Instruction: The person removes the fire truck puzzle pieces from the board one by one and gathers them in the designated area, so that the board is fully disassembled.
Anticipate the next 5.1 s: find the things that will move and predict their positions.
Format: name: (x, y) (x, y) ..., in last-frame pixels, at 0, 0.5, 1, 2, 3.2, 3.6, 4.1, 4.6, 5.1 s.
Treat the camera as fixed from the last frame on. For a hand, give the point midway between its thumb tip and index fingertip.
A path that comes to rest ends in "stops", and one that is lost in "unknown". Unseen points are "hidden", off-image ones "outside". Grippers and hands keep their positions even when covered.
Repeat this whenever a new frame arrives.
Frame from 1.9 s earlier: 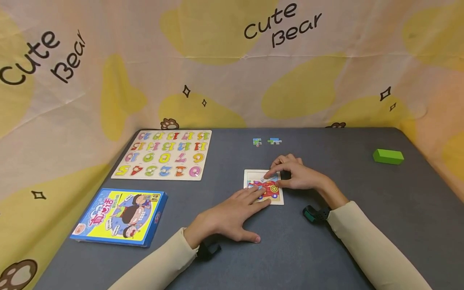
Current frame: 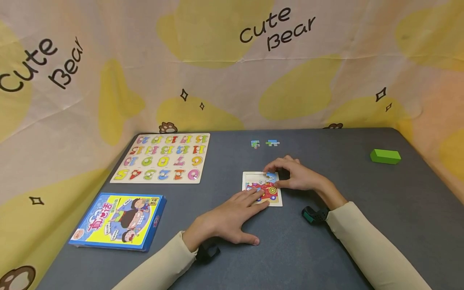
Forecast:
blue sky corner puzzle piece: (272, 178) (272, 177) (272, 178) (272, 178) (278, 171) (285, 167) (291, 156) (292, 150) (292, 147)
right hand: (266, 180) (267, 180) (267, 180) (268, 179) (275, 172) (282, 165) (288, 155) (290, 149) (290, 145)

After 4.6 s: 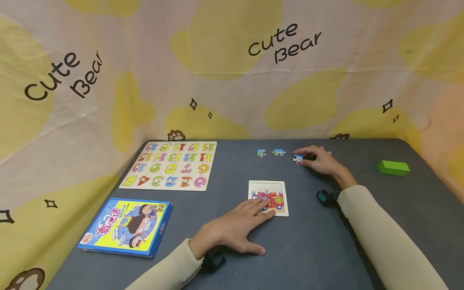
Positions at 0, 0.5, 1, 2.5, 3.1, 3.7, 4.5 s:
right hand: (296, 157) (296, 153) (295, 156) (293, 151) (294, 152) (285, 167) (256, 192)

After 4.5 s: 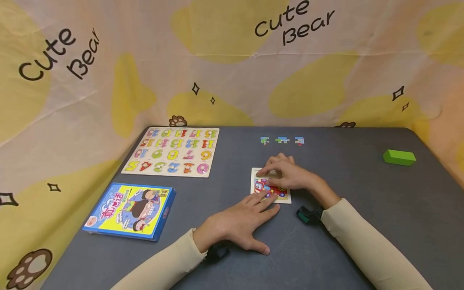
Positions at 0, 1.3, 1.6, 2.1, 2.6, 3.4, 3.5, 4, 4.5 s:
red and white truck cab puzzle piece: (260, 183) (259, 183) (260, 183) (260, 184) (260, 183) (271, 164) (272, 161) (270, 155) (268, 153)
right hand: (260, 181) (258, 183) (257, 183) (257, 184) (257, 183) (270, 164) (270, 162) (267, 155) (268, 153)

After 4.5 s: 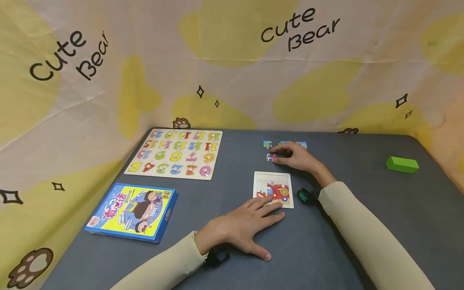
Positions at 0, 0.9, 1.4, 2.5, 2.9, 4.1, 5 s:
right hand: (271, 157) (270, 156) (270, 155) (273, 153) (275, 156) (270, 186) (273, 187)

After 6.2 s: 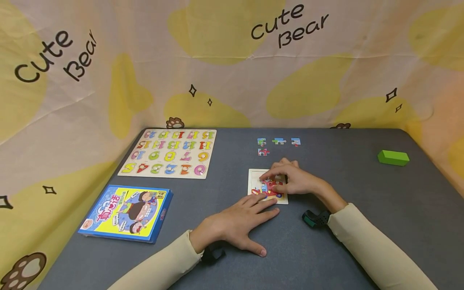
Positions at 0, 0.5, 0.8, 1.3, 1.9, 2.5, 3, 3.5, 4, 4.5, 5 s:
red and blue truck body puzzle piece: (268, 186) (267, 186) (267, 186) (267, 186) (267, 186) (268, 185) (273, 176) (280, 164) (280, 158) (279, 156) (278, 155)
right hand: (263, 185) (263, 186) (263, 186) (263, 186) (263, 186) (264, 184) (271, 176) (278, 163) (278, 156) (276, 155) (278, 152)

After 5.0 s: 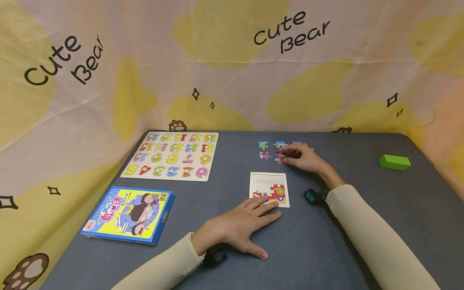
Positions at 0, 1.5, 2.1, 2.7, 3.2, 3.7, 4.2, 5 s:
right hand: (279, 155) (281, 155) (283, 160) (280, 176) (274, 189) stops

